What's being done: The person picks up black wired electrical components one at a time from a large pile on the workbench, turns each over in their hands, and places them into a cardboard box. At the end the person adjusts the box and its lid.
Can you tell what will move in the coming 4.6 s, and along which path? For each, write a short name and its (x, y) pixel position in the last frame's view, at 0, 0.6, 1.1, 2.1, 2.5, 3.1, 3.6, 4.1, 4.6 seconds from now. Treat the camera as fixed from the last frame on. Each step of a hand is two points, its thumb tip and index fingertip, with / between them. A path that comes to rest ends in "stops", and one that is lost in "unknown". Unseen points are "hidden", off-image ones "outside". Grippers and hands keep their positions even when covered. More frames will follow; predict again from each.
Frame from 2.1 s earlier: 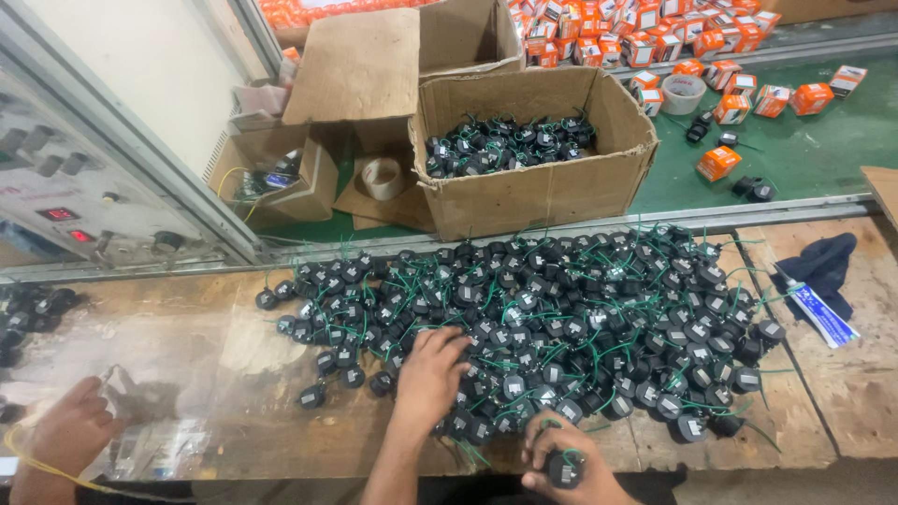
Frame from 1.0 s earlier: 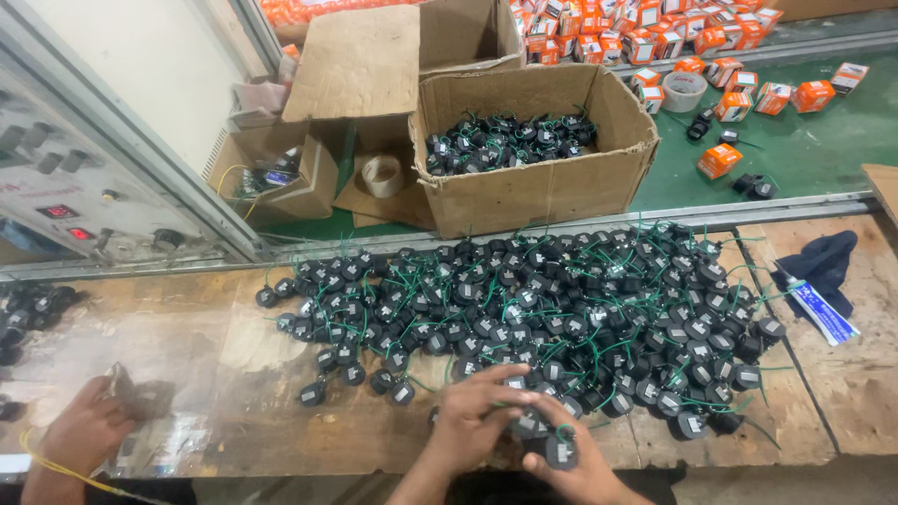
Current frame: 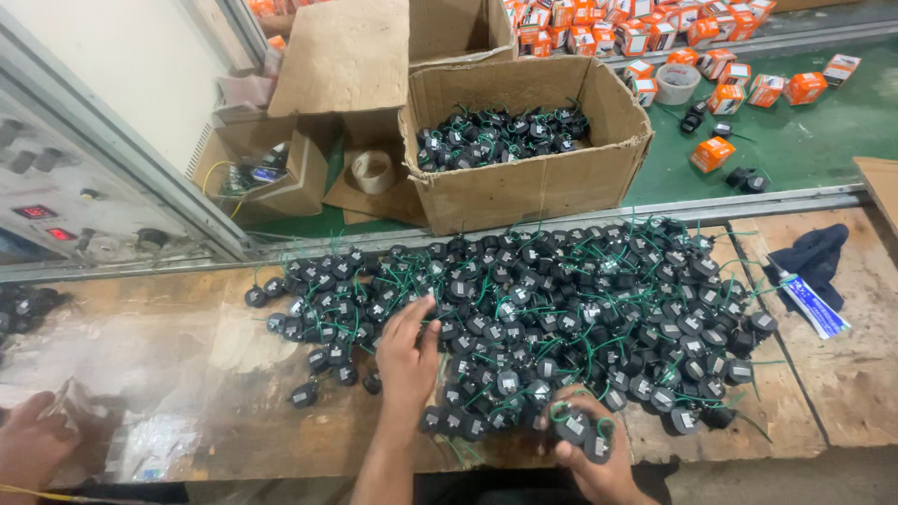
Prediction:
black wired component: (598, 443) (606, 433) (591, 416) (583, 438) (558, 353) hidden hidden hidden hidden
black wired component: (571, 424) (583, 413) (566, 391) (571, 406) (536, 331) hidden hidden hidden hidden
black wired component: hidden (415, 330) (527, 400) (542, 409) (517, 359) hidden hidden hidden hidden
black wired component: hidden hidden hidden hidden hidden hidden hidden (369, 391) (390, 387)
left hand: (435, 325)/(430, 304) (410, 327)/(407, 316) (516, 375)/(494, 357) (547, 395)/(540, 377) (480, 399)/(465, 380) (411, 389)/(397, 378) (390, 368)/(380, 354) (376, 385)/(369, 369) (400, 385)/(399, 370)
right hand: (562, 448)/(559, 406) (584, 436)/(570, 396) (566, 421)/(563, 372) (548, 429)/(569, 385) (525, 371)/(531, 319) (478, 120)/(479, 114) (570, 470)/(567, 468) (540, 464)/(532, 460) (529, 455)/(519, 402)

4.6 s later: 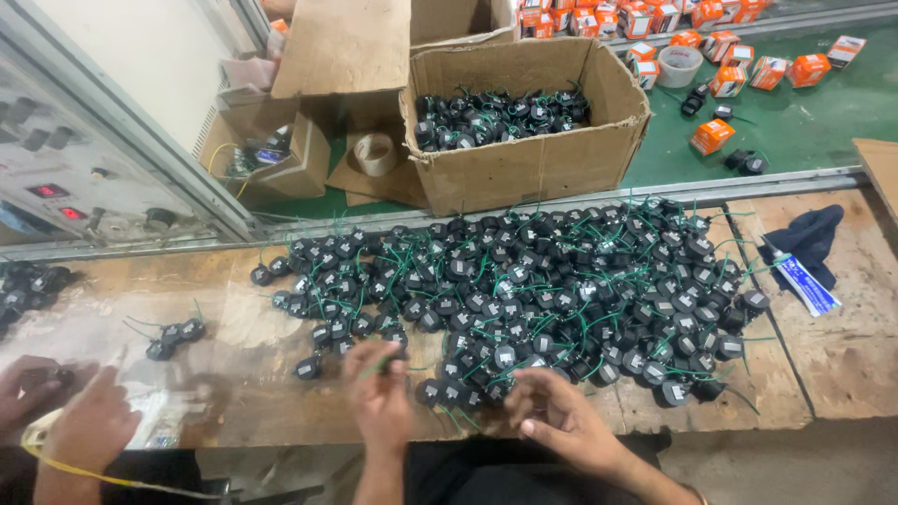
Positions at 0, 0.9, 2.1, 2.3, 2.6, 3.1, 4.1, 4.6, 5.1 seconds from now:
black wired component: (391, 363) (535, 425) (544, 412) (526, 441) (538, 429) (537, 417) (552, 430) (534, 329) (476, 107)
black wired component: (398, 385) (398, 385) (398, 385) (398, 385) (402, 382) (410, 381) (527, 426) (512, 340) (464, 108)
left hand: (402, 361)/(401, 347) (547, 421)/(517, 416) (536, 421)/(523, 402) (528, 429)/(502, 415) (386, 411)/(408, 385) (414, 389)/(407, 369) (525, 438)/(509, 426) (453, 393)/(441, 381) (474, 416)/(461, 382)
right hand: (526, 428)/(517, 379) (523, 444)/(529, 426) (529, 433)/(526, 409) (513, 462)/(507, 431) (524, 449)/(508, 384) (525, 436)/(509, 392) (531, 435)/(528, 407) (512, 364)/(519, 319) (484, 101)/(479, 96)

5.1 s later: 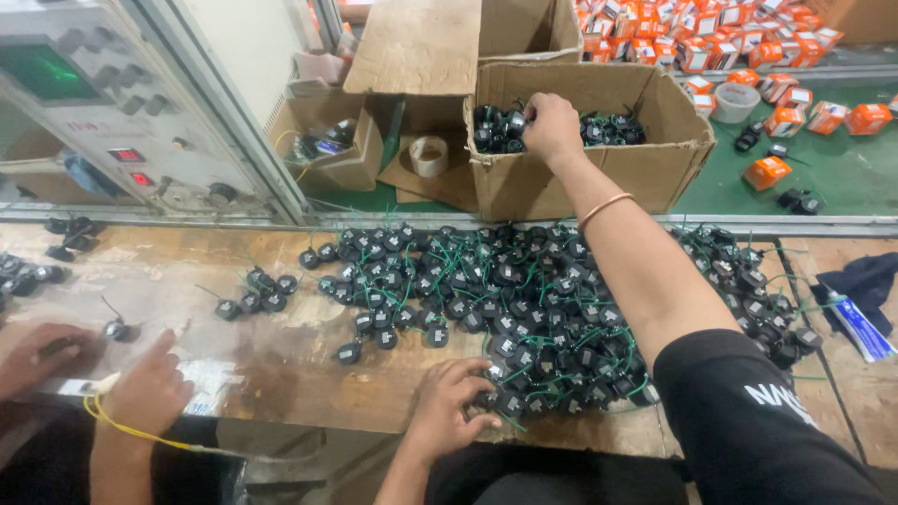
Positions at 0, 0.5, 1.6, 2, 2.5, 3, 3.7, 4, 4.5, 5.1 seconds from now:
black wired component: hidden (440, 359) (559, 449) (560, 456) (555, 433) (555, 452) (550, 452) hidden hidden hidden
black wired component: hidden hidden (481, 398) (443, 362) (463, 363) (526, 440) (540, 445) hidden hidden hidden
black wired component: hidden hidden hidden (447, 391) (447, 391) (447, 391) (429, 383) (535, 443) (541, 454) (575, 450)
left hand: (498, 426)/(488, 390) (439, 356)/(438, 345) (497, 396)/(485, 370) (441, 360)/(443, 338) (443, 368)/(431, 352) (548, 460)/(537, 441) (430, 382)/(434, 369) (528, 413)/(529, 404) (513, 424)/(493, 420) (438, 369)/(438, 351)
right hand: (534, 119)/(530, 113) (568, 387)/(554, 369) (542, 457)/(533, 430) (543, 462)/(534, 445) (535, 454)/(536, 395) (529, 469)/(527, 441) (527, 460)/(513, 430) (525, 470)/(517, 415) (522, 471)/(535, 447) (533, 458)/(553, 440)

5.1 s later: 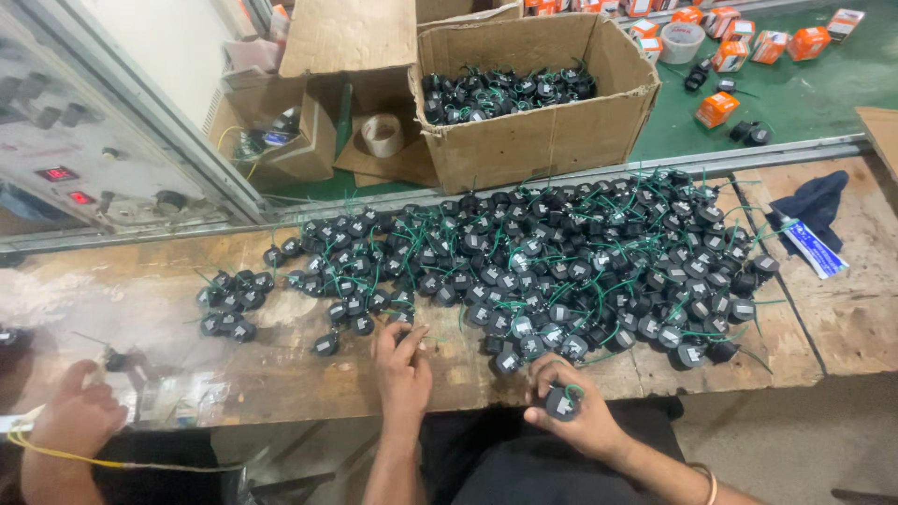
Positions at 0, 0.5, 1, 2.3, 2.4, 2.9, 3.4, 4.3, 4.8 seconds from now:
black wired component: (563, 403) (559, 404) (559, 360) hidden hidden hidden hidden hidden hidden
black wired component: (403, 337) (532, 398) (526, 353) (549, 83) (546, 185) (531, 351) (504, 86) hidden hidden
black wired component: hidden hidden hidden hidden hidden hidden (494, 339) (542, 392) (554, 415)
left hand: (423, 347)/(422, 329) (528, 383)/(530, 376) (497, 389)/(481, 373) (455, 329)/(450, 321) (458, 323)/(452, 312) (529, 344)/(514, 337) (514, 342)/(493, 326) (521, 359)/(535, 356) (544, 414)/(539, 405)
right hand: (524, 416)/(541, 397) (528, 422)/(527, 385) (526, 379)/(518, 345) (575, 33)/(563, 50) (544, 137)/(542, 151) (542, 361)/(514, 295) (495, 105)/(510, 46) (532, 415)/(516, 388) (550, 442)/(526, 410)

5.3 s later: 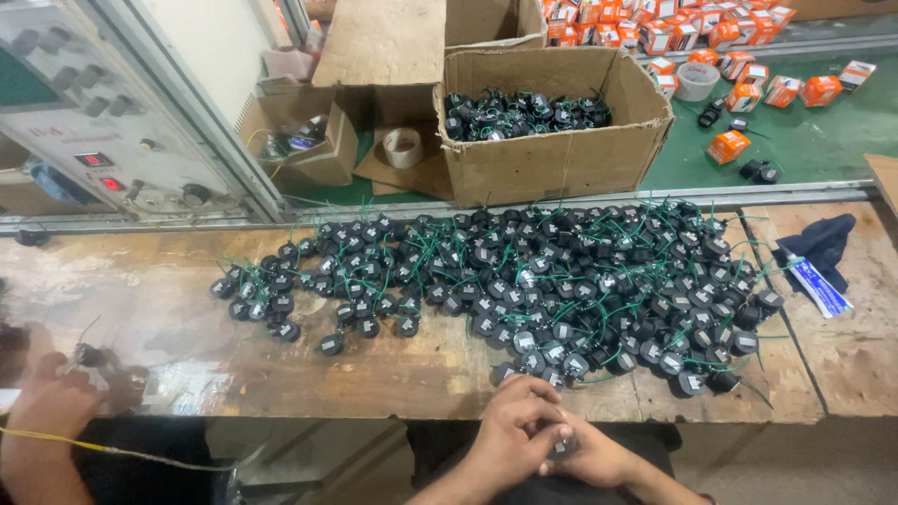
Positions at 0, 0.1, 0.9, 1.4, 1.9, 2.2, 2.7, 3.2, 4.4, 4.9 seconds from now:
black wired component: (560, 445) (556, 435) (545, 417) hidden hidden hidden hidden hidden hidden hidden
black wired component: hidden hidden (457, 354) (543, 417) (536, 434) (530, 418) (541, 428) hidden hidden hidden
black wired component: hidden hidden hidden hidden hidden hidden (444, 323) (542, 424) (576, 427) (545, 432)
black wired component: hidden hidden hidden hidden hidden hidden hidden hidden (422, 348) (523, 414)
left hand: (562, 434)/(557, 419) (545, 419)/(539, 391) (467, 361)/(461, 337) (547, 401)/(551, 393) (536, 419)/(523, 411) (467, 295)/(452, 274) (451, 328)/(454, 319) (528, 389)/(534, 383) (431, 355)/(426, 337) (516, 392)/(521, 381)
right hand: (540, 469)/(526, 419) (534, 460)/(529, 409) (525, 428)/(518, 403) (524, 432)/(519, 407) (523, 450)/(523, 419) (518, 433)/(506, 399) (524, 435)/(511, 424) (520, 445)/(516, 409) (534, 436)/(547, 419) (521, 440)/(513, 399)

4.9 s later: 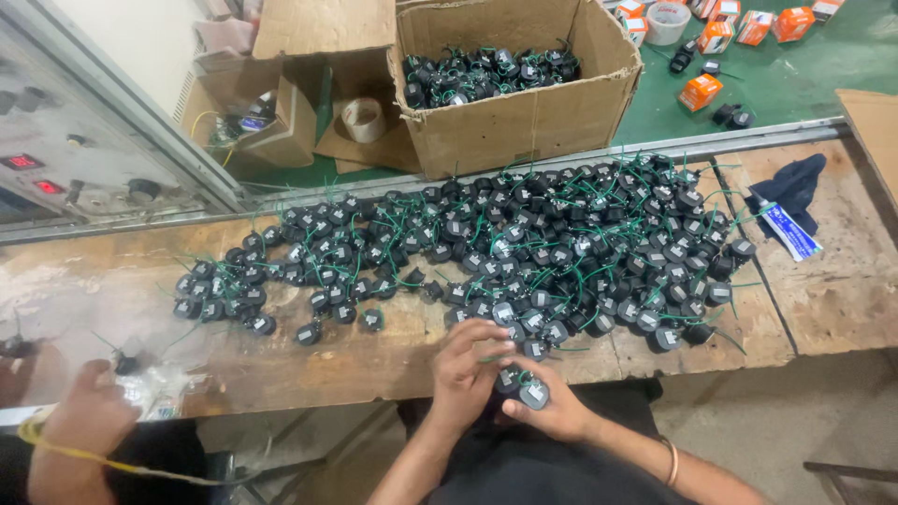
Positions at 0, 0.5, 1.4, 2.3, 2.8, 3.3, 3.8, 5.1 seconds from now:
black wired component: (533, 394) (535, 403) (555, 378) (569, 361) (570, 362) (562, 330) (530, 76) hidden
black wired component: (509, 380) (510, 396) (528, 369) (548, 345) (552, 346) (540, 319) (520, 70) hidden
black wired component: (431, 292) (431, 292) (439, 298) (526, 369) (522, 365) (513, 342) hidden hidden
black wired component: hidden hidden hidden hidden hidden hidden (439, 317) (512, 362)
left hand: (500, 360)/(505, 350) (509, 377)/(486, 370) (453, 301)/(430, 283) (507, 376)/(510, 364) (504, 369)/(502, 362) (458, 341)/(450, 339) (451, 309)/(442, 299) (490, 351)/(471, 343)
right hand: (510, 404)/(500, 365) (506, 417)/(503, 389) (527, 393)/(513, 365) (541, 371)/(533, 337) (543, 371)/(537, 338) (534, 352)/(527, 315) (524, 56)/(520, 38) (508, 377)/(504, 347)

